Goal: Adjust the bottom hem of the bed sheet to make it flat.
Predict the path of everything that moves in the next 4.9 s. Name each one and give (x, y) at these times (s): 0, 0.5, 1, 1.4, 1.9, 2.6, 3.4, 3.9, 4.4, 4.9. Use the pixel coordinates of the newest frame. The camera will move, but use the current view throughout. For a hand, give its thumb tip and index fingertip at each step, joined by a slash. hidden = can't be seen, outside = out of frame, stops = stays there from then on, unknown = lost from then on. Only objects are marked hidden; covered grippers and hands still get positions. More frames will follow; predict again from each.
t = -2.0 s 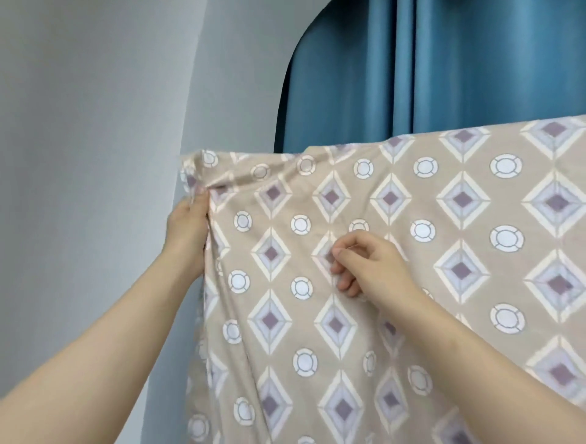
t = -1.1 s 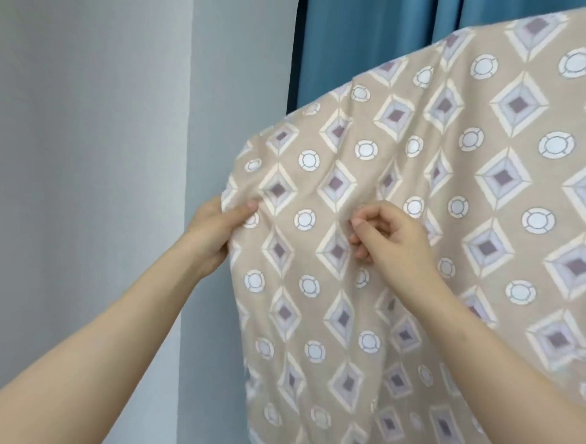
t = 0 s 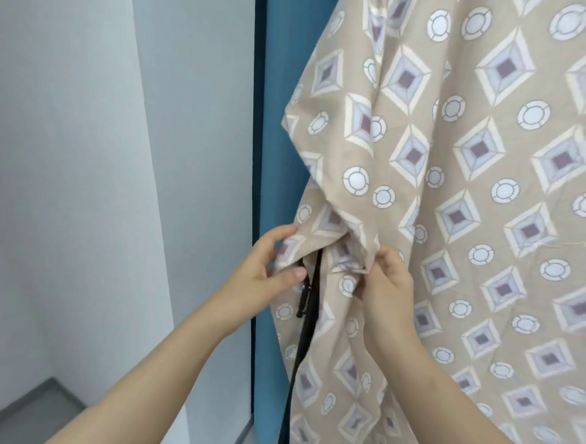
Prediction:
beige diamond-patterned bed sheet: (440, 229) (463, 272) (351, 246) (333, 201) (297, 162) (352, 118) (338, 87) (356, 89) (351, 95) (309, 97)
left hand: (308, 264)/(301, 223) (206, 232)/(204, 236) (148, 239)/(176, 254) (199, 164)/(194, 167) (180, 138)/(175, 138) (226, 40)/(233, 36) (254, 46)/(250, 15) (200, 2)/(205, 3) outside outside
right hand: (356, 255)/(351, 251) (384, 270)/(393, 267) (239, 244)/(226, 240) (246, 187)/(245, 197) (258, 163)/(252, 169) (232, 80)/(218, 76) (248, 77)/(252, 44) (236, 73)/(245, 42) (244, 47)/(231, 10) outside

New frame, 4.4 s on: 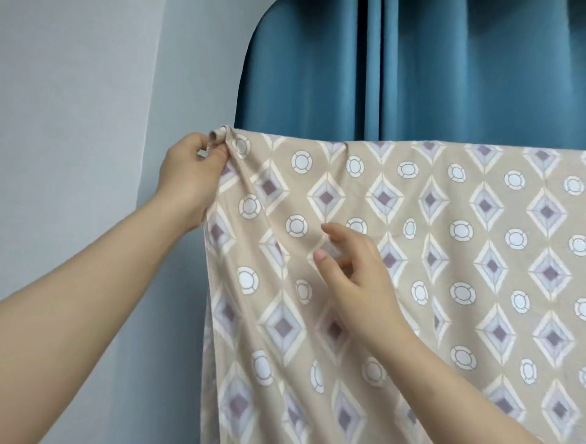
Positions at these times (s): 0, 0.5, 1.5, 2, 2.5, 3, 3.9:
beige diamond-patterned bed sheet: (412, 293) (354, 284) (318, 278) (297, 266) (315, 269) (419, 284) (471, 263)
left hand: (227, 132)/(227, 145) (154, 85)/(160, 106) (143, 124)/(149, 141) (127, 115)/(143, 124) (155, 122)/(164, 132) (329, 161)/(320, 150) (380, 133)/(372, 150)
right hand: (310, 249)/(316, 226) (289, 192)/(287, 165) (265, 122)/(268, 138) (245, 110)/(245, 123) (256, 129)/(257, 139) (409, 136)/(395, 145) (460, 128)/(444, 136)

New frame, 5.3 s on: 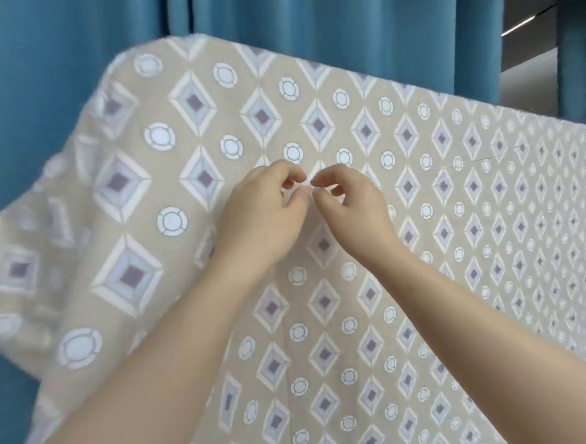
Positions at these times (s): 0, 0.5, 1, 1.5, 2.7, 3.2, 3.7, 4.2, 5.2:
beige diamond-patterned bed sheet: (339, 275) (271, 216) (249, 192) (260, 197) (472, 314) stops
left hand: (302, 177)/(310, 170) (137, 46)/(151, 58) outside/(92, 15) (59, 11)/(81, 39) (312, 168)/(322, 166) (478, 332)/(480, 326) (550, 443)/(556, 433) outside outside
right hand: (313, 183)/(302, 175) (247, 38)/(234, 33) (223, 3)/(215, 23) outside (321, 180)/(306, 162) (490, 320)/(476, 303) outside outside outside

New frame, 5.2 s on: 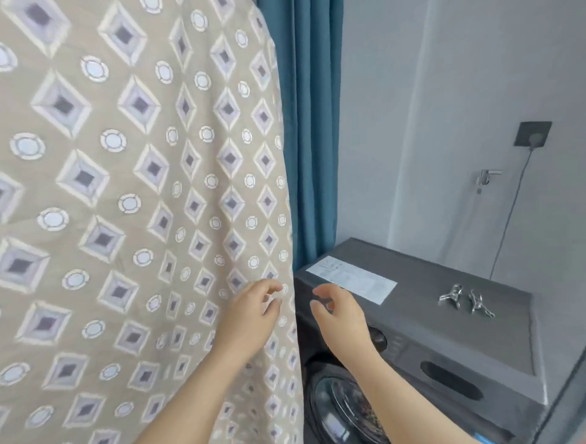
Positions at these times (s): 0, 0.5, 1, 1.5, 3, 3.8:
beige diamond-patterned bed sheet: (146, 211) (166, 186) (201, 179) (183, 110) (260, 81) (222, 117)
left hand: (279, 294)/(285, 282) (247, 246)/(254, 237) (280, 201)/(285, 193) (260, 106)/(259, 98) (265, 16)/outside (284, 131)/(277, 128)
right hand: (313, 298)/(309, 287) (265, 241)/(271, 240) (299, 217)/(301, 223) (268, 97)/(265, 85) outside/(311, 1) (300, 151)/(296, 146)

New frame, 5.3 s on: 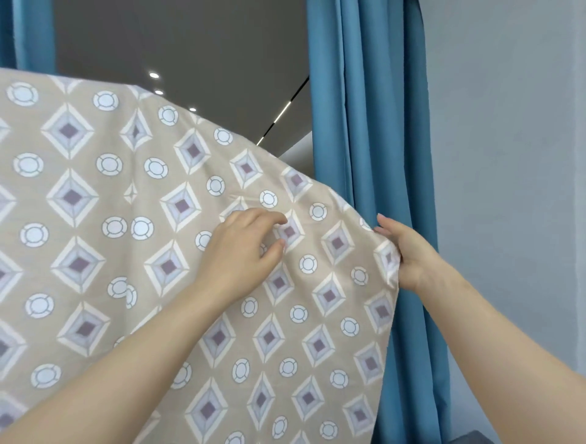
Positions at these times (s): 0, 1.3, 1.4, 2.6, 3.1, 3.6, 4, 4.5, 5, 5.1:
beige diamond-patterned bed sheet: (174, 265) (158, 284) (162, 281) (175, 379) (84, 372) outside (16, 227) (3, 205) outside outside
left hand: (283, 236)/(283, 220) (278, 288)/(280, 269) (284, 288)/(288, 264) (321, 398)/(315, 356) (212, 411)/(230, 379) (47, 250)/(79, 234) outside/(0, 50) outside outside outside
right hand: (370, 218)/(361, 230) (375, 211)/(363, 215) (338, 248)/(327, 247) (372, 406)/(371, 423) (334, 406)/(337, 412) (137, 198)/(152, 186) (110, 86)/(118, 67) (129, 76)/(116, 87) (153, 60)/(136, 69) (151, 70)/(139, 77)

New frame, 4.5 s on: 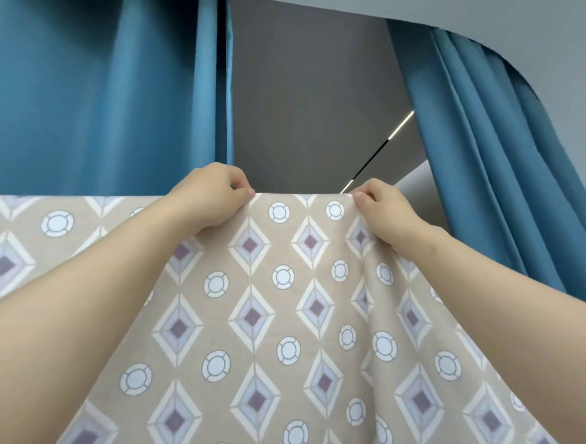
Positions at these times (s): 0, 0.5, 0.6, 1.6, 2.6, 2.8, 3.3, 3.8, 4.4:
beige diamond-patterned bed sheet: (266, 320) (258, 317) (261, 314) (253, 310) (239, 319) (246, 319) (248, 320) (195, 318) (95, 317)
left hand: (252, 185)/(248, 200) (259, 164)/(264, 177) (262, 174)/(263, 189) (223, 175)/(236, 187) (222, 190)/(227, 189) (223, 202)/(222, 191) (213, 196)/(198, 193) (150, 170)/(167, 166) (72, 144)/(83, 164)
right hand: (356, 190)/(352, 202) (381, 175)/(363, 184) (376, 183)/(361, 190) (339, 172)/(325, 183) (368, 196)/(355, 190) (372, 194)/(360, 199) (376, 196)/(380, 214) (212, 184)/(202, 198) (189, 161)/(181, 174)

